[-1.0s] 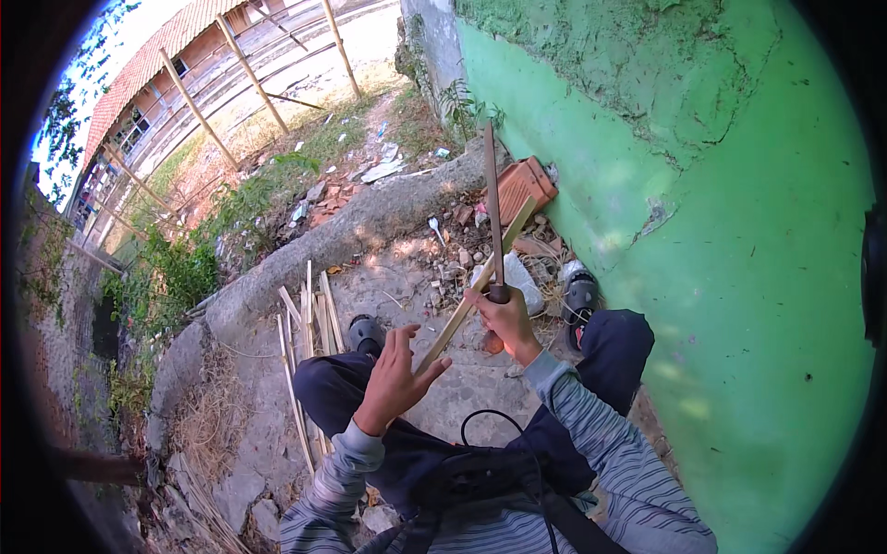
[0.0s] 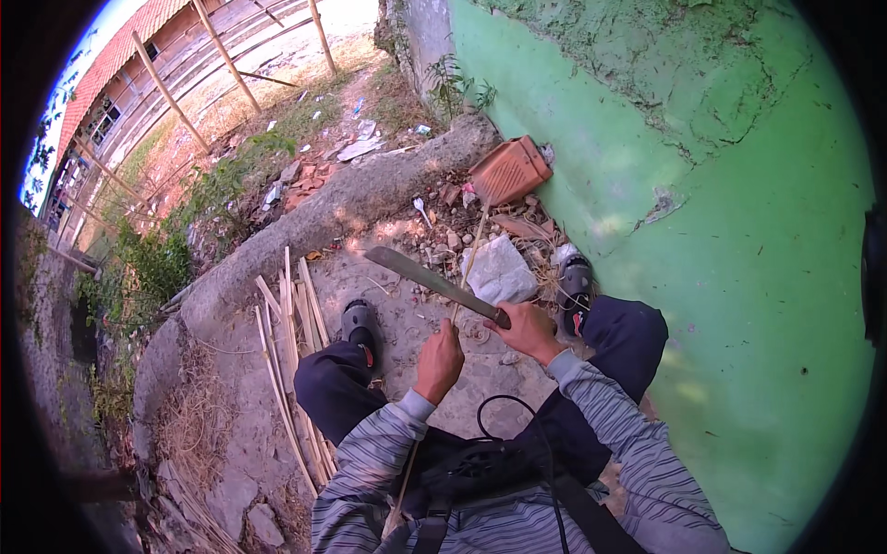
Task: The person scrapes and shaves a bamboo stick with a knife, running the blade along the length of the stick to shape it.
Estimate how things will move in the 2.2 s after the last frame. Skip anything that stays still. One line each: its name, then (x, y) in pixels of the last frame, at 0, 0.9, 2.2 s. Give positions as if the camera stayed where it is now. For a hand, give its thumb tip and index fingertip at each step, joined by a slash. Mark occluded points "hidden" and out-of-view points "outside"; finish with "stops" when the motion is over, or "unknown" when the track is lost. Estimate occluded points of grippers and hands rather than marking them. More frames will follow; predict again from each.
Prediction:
long flat bamboo stick: (442, 353) (448, 360) (441, 382)
left hand: (458, 330)/(450, 332) (465, 323)/(462, 331) (465, 345)/(463, 367)

